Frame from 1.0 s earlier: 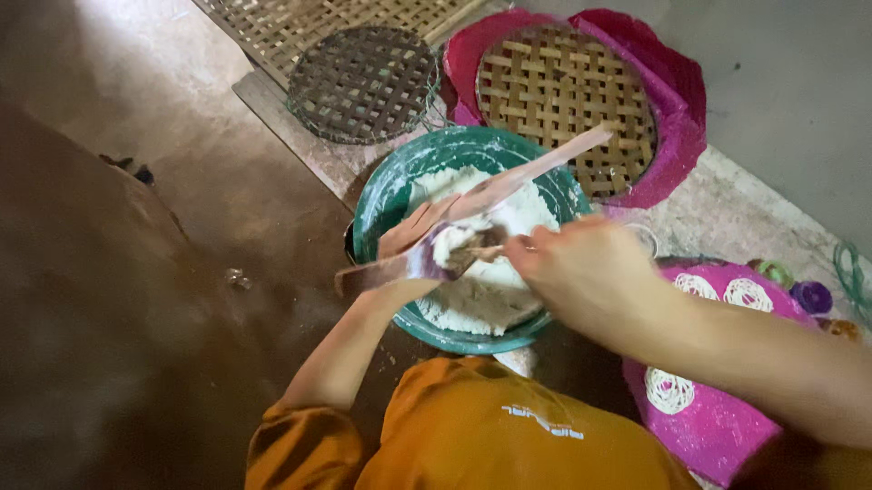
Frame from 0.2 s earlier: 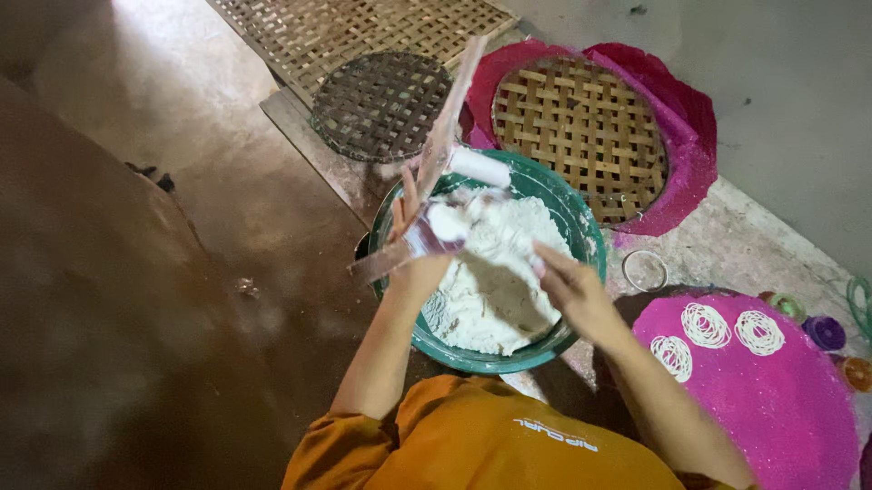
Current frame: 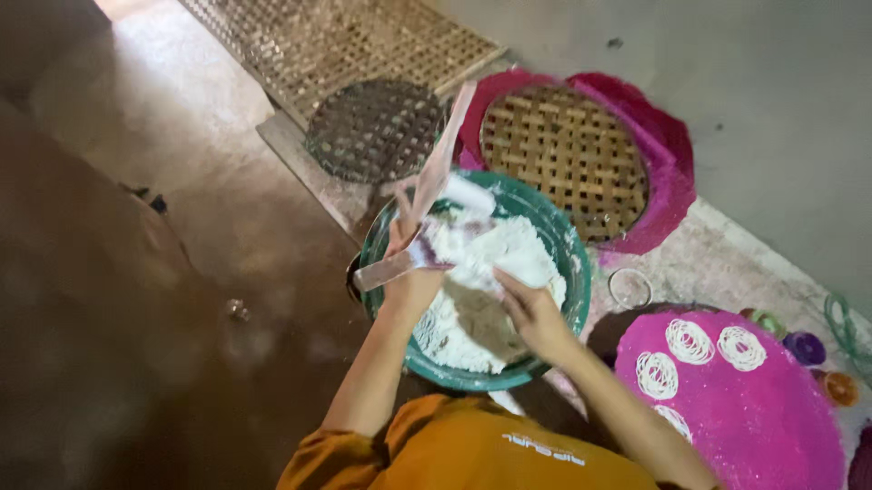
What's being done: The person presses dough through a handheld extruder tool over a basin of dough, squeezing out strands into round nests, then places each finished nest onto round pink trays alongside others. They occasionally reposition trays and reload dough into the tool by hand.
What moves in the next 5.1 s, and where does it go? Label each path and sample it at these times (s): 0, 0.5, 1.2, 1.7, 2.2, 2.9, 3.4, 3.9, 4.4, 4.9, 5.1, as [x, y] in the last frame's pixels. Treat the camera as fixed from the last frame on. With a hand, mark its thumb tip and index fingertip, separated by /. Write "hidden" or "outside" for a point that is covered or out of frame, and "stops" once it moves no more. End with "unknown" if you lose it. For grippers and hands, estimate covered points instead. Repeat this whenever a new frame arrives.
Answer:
wooden handheld dough press: [425, 225] [520, 268] outside outside [750, 434] [790, 436] [772, 423] [788, 463] [802, 436] [817, 434] [811, 418]
left hand: [449, 248]/[420, 203] [485, 323]/[485, 300] outside [742, 357]/[860, 359] [682, 312]/[699, 323] [726, 312]/[741, 325] [685, 364]/[694, 393] [719, 313]/[790, 348] [741, 316]/[752, 334] [755, 316]/[769, 333] [745, 305]/[778, 328]
right hand: [505, 297]/[496, 266] [571, 301]/[566, 234] outside outside outside outside [825, 484]/outside outside [847, 487]/outside [855, 483]/outside [861, 478]/outside

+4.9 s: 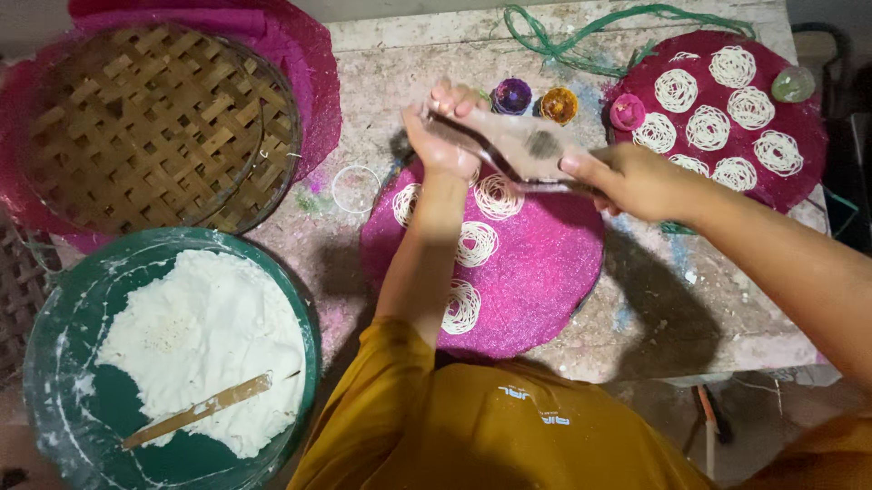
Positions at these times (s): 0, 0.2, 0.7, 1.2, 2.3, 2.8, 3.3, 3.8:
wooden handheld dough press: [525, 148] [517, 136] [542, 118] [553, 132] [556, 103] [594, 80] [524, 244] [519, 248]
left hand: [415, 94]/[435, 100] [412, 83]/[444, 80] [460, 144]/[462, 135] [428, 50]/[468, 67] [460, 42]/[500, 45] [519, 107]/[518, 73] [401, 172]/[438, 189] [401, 192]/[432, 213]
right hand: [565, 164]/[587, 199] [565, 158]/[580, 187] [587, 143]/[584, 171] [606, 140]/[600, 191] [602, 123]/[611, 150] [628, 108]/[626, 140] [579, 250]/[586, 293] [568, 263]/[578, 276]

